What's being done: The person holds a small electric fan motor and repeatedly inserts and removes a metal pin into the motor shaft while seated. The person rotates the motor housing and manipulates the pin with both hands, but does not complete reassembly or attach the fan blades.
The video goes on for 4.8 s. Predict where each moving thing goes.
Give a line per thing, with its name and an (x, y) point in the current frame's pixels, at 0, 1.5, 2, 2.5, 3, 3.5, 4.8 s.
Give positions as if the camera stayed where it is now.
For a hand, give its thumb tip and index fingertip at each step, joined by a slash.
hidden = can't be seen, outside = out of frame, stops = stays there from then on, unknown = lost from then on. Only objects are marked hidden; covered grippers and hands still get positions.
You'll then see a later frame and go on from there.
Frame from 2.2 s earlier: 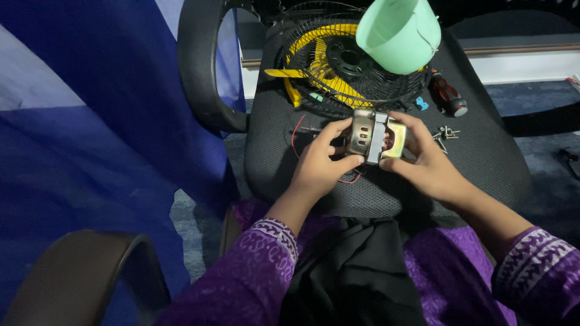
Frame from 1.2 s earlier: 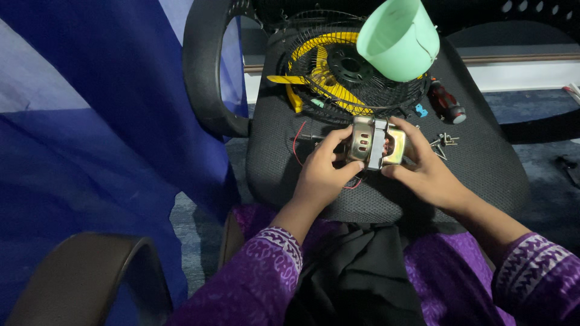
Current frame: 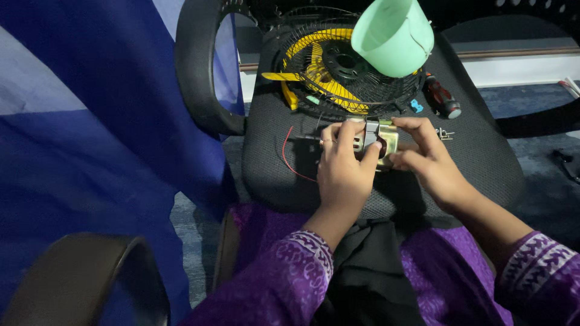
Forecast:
left hand: (379, 144)/(362, 126) (359, 166)/(350, 123) (373, 173)/(359, 158) (372, 172)/(362, 164) (372, 173)/(358, 162) (370, 167)/(357, 158) (368, 169)/(360, 163)
right hand: (398, 157)/(395, 124) (383, 164)/(396, 116) (384, 165)/(387, 114) (382, 167)/(382, 120) (381, 166)/(385, 118) (385, 167)/(389, 118) (383, 163)/(383, 117)

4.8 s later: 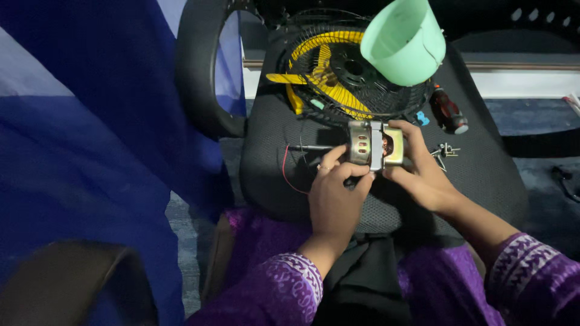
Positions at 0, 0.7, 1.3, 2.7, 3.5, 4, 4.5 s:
left hand: (372, 178)/(365, 172) (371, 173)/(364, 169) (373, 176)/(365, 171) (372, 178)/(365, 173) (381, 168)/(372, 135) (374, 172)/(378, 144) (371, 184)/(374, 155)
right hand: (387, 172)/(390, 125) (389, 165)/(390, 122) (389, 172)/(396, 124) (390, 170)/(395, 126) (397, 175)/(401, 138) (395, 169)/(408, 129) (408, 173)/(422, 132)

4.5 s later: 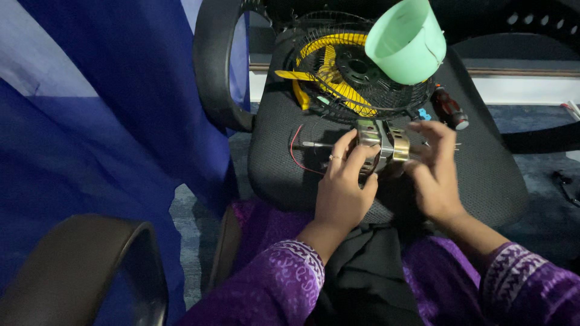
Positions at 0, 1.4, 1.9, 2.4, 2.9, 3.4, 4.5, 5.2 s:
thin metal pin (screw): hidden (415, 142) (403, 133) (392, 145) (404, 135) (394, 144) stops
left hand: (373, 177)/(376, 149) (374, 182)/(374, 154) (372, 155)/(367, 131) (404, 181)/(367, 143) (386, 170)/(370, 145) (397, 164)/(366, 143) (391, 167)/(366, 143) (391, 168)/(367, 142)
right hand: (410, 167)/(424, 127) (419, 141)/(420, 141) (411, 136)/(407, 130) (402, 147)/(399, 145) (417, 133)/(415, 130) (403, 145)/(401, 143) (403, 149)/(402, 143) (402, 151)/(402, 141)

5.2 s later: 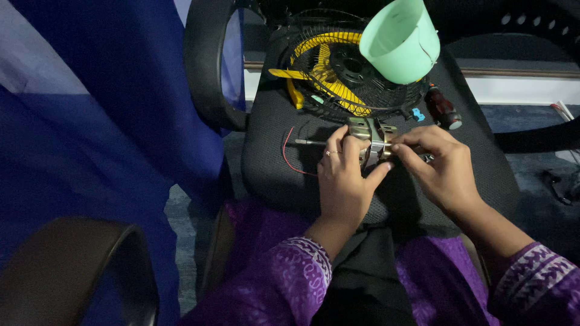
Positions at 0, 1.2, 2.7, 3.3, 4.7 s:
left hand: (388, 167)/(364, 142) (367, 146)/(361, 130) (378, 166)/(371, 154) stops
right hand: (399, 151)/(399, 141) (402, 155)/(399, 148) (404, 149)/(395, 134) (406, 150)/(398, 133) (408, 140)/(398, 132)

